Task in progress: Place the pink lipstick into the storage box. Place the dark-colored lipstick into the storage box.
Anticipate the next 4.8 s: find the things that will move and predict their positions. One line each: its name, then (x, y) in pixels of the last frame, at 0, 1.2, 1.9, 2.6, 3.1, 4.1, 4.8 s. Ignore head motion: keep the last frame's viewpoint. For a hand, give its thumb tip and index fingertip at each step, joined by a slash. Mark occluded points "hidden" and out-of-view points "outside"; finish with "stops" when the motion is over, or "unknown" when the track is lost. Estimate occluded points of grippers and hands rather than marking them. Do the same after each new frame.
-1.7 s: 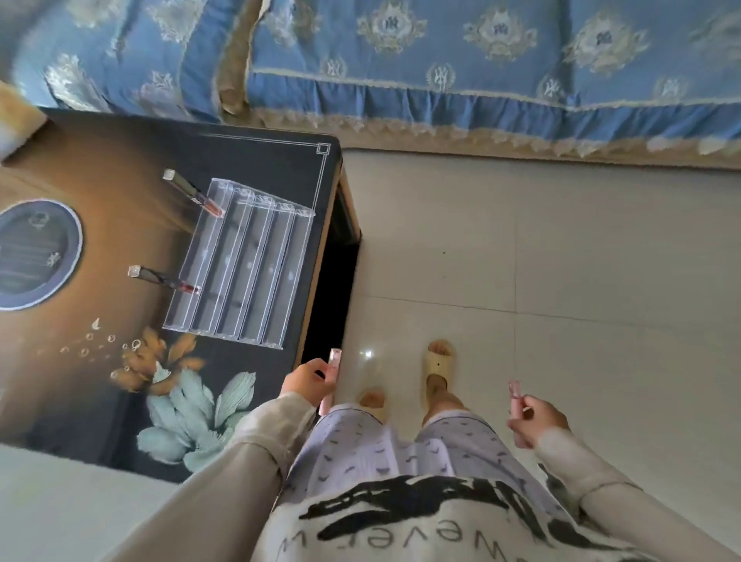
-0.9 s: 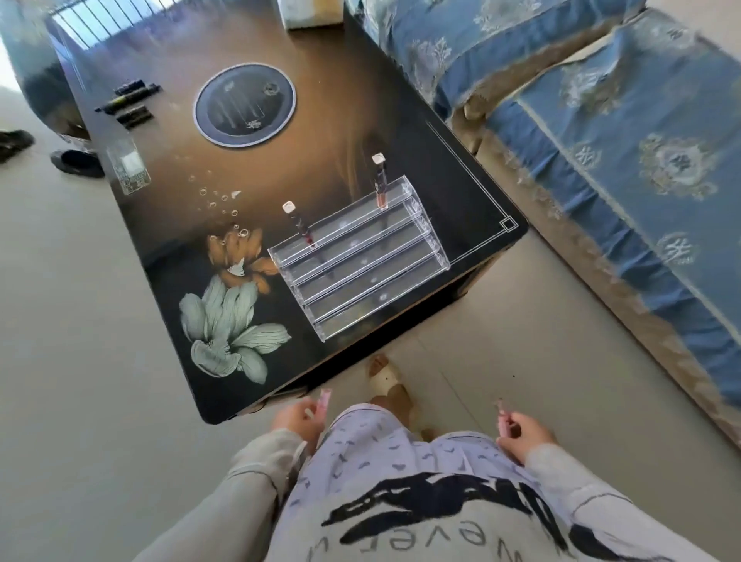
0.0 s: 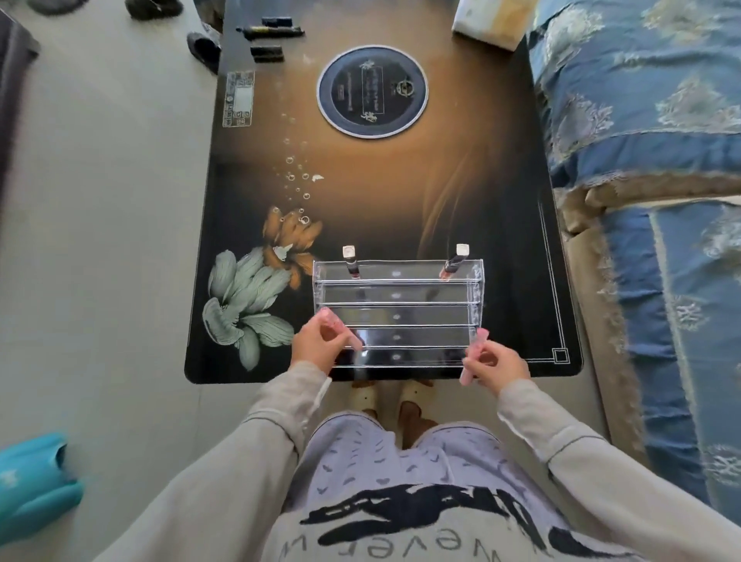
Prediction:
pink lipstick: (340, 329) (351, 293) (353, 293) (358, 287) (358, 287) (358, 287) hidden
pink lipstick: (474, 355) (451, 288) (449, 293) (450, 290) (450, 290) hidden hidden
left hand: (353, 341)/(348, 336) (358, 291)/(353, 288) (353, 304)/(350, 290) (285, 419)/(296, 427) (285, 511)/(295, 503) outside outside
right hand: (465, 362)/(465, 358) (444, 292)/(446, 287) (448, 302)/(448, 292) (478, 434)/(471, 431) (460, 414)/(454, 419) (294, 458)/(294, 465) (155, 397)/(144, 407)

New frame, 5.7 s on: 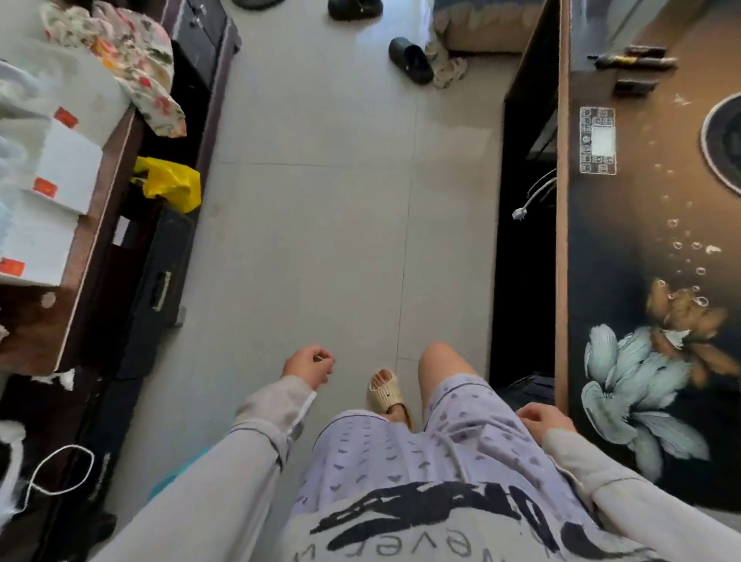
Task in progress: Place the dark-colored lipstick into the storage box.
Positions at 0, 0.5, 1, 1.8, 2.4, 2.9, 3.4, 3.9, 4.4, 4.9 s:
dark lipstick: (645, 51) (645, 51) (645, 51) (645, 51) (645, 51) (651, 50) (628, 30) (541, 11) (582, 67) (530, 160)
dark lipstick: (636, 86) (636, 86) (636, 86) (636, 86) (636, 86) (631, 88) (610, 90) (541, 110) (451, 140) (388, 205)
left hand: (322, 364)/(331, 364) (346, 278)/(355, 274) (370, 173)/(382, 165) (473, 40)/(479, 37) (593, 9)/(582, 27) (647, 50)/(639, 52) (625, 33)/(620, 34) (543, 12)/(542, 21) (585, 66)/(585, 79) (530, 153)/(536, 167)
right hand: (517, 421)/(512, 421) (525, 283)/(517, 282) (543, 178)/(536, 175) (516, 164)/(511, 157) (610, 96)/(611, 79) (641, 78)/(635, 101) (608, 89)/(612, 90) (537, 113)/(545, 107) (453, 142)/(451, 136) (388, 205)/(386, 202)

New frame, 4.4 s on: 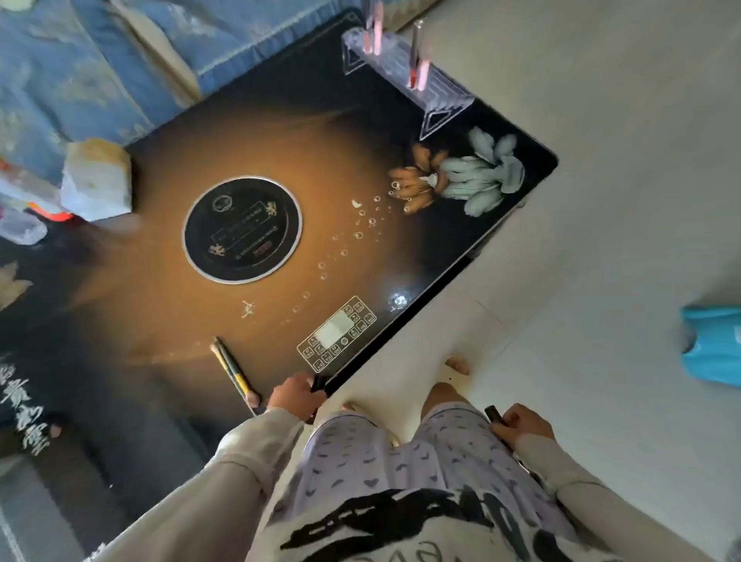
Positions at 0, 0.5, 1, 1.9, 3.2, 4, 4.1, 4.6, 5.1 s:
dark lipstick: (316, 392) (431, 349) (514, 284) (590, 148) (523, 42) (535, 55) (528, 58) (472, 57) (462, 57)
dark lipstick: (500, 426) (610, 409) (664, 363) (728, 188) (614, 17) outside outside outside (417, 1)
left hand: (318, 389)/(313, 382) (431, 352)/(420, 343) (514, 287)/(504, 282) (596, 148)/(578, 149) (527, 42)/(515, 51) (540, 51)/(535, 62) (531, 53)/(525, 69) (475, 54)/(470, 70) (462, 54)/(459, 69)
right hand: (490, 426)/(505, 427) (602, 412)/(623, 410) (660, 364)/(669, 364) (726, 182)/(726, 190) (613, 17)/(615, 19) outside outside outside (419, 7)/outside

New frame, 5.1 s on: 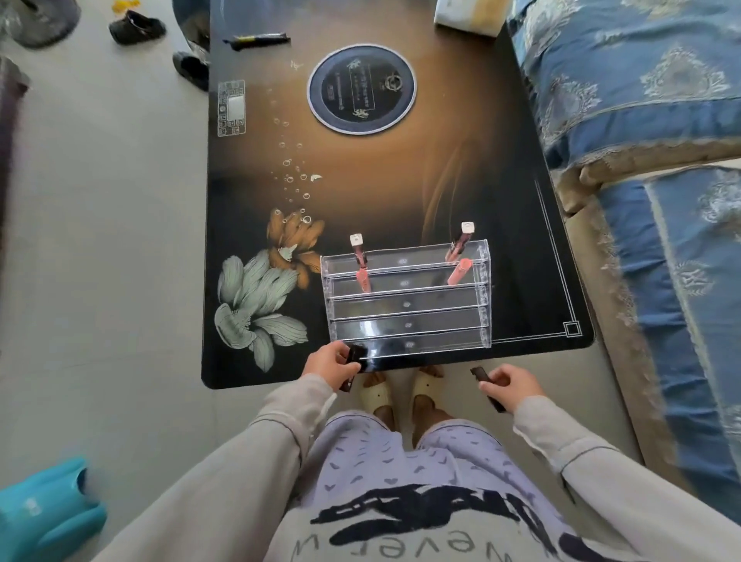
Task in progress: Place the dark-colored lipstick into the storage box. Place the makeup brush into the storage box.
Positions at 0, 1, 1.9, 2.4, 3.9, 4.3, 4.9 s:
dark lipstick: (352, 362) (353, 302) (357, 308) (356, 307) (363, 305) stops
dark lipstick: (487, 388) (465, 294) (460, 298) (460, 297) (453, 298) stops
left hand: (356, 363)/(349, 355) (358, 306)/(352, 299) (364, 316)/(354, 300) (365, 320)/(356, 303) (357, 324)/(353, 305) (306, 416)/(315, 416) (341, 496)/(346, 486)
right hand: (478, 386)/(488, 386) (453, 297)/(460, 293) (451, 304)/(455, 294) (453, 306)/(457, 295) (464, 322)/(467, 310) (489, 413)/(482, 414) (486, 380)/(484, 385)

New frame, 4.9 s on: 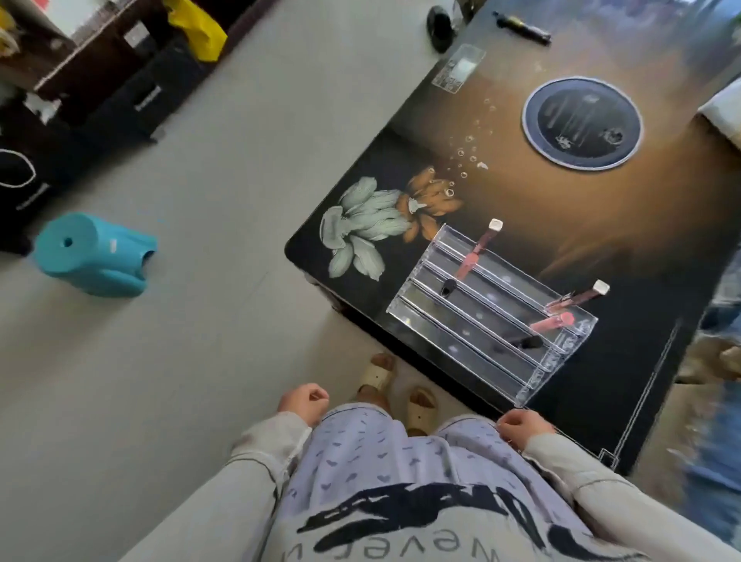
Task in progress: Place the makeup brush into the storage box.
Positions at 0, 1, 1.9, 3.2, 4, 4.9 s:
left hand: (318, 405)/(326, 402) (215, 534)/(227, 530) (111, 398)/(117, 397) (164, 85)/(163, 76) (272, 24)/(277, 32) outside
right hand: (498, 428)/(492, 432) (337, 379)/(332, 390) (244, 276)/(247, 286) (260, 170)/(257, 177) (363, 70)/(357, 66) (419, 38)/(414, 24)

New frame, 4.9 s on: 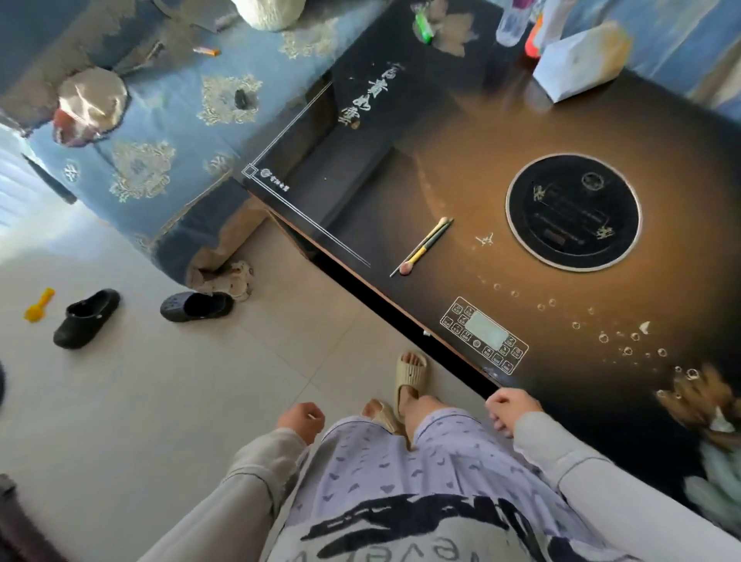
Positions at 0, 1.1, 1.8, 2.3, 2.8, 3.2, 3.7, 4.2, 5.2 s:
yellow-handled makeup brush: (423, 247) (429, 233) (414, 255) (339, 299) (443, 345) (504, 483) outside outside outside
dark green makeup brush: (427, 246) (435, 236) (457, 293) (478, 445) outside outside outside outside outside
left hand: (314, 420)/(323, 423) (415, 240)/(415, 239) (405, 265)/(402, 264) (325, 304)/(319, 310) (430, 349)/(424, 345) (496, 478)/(485, 464) (601, 555)/outside outside outside
right hand: (499, 406)/(491, 416) (421, 244)/(429, 251) (446, 301)/(450, 305) (458, 461)/(461, 466) outside outside outside outside outside

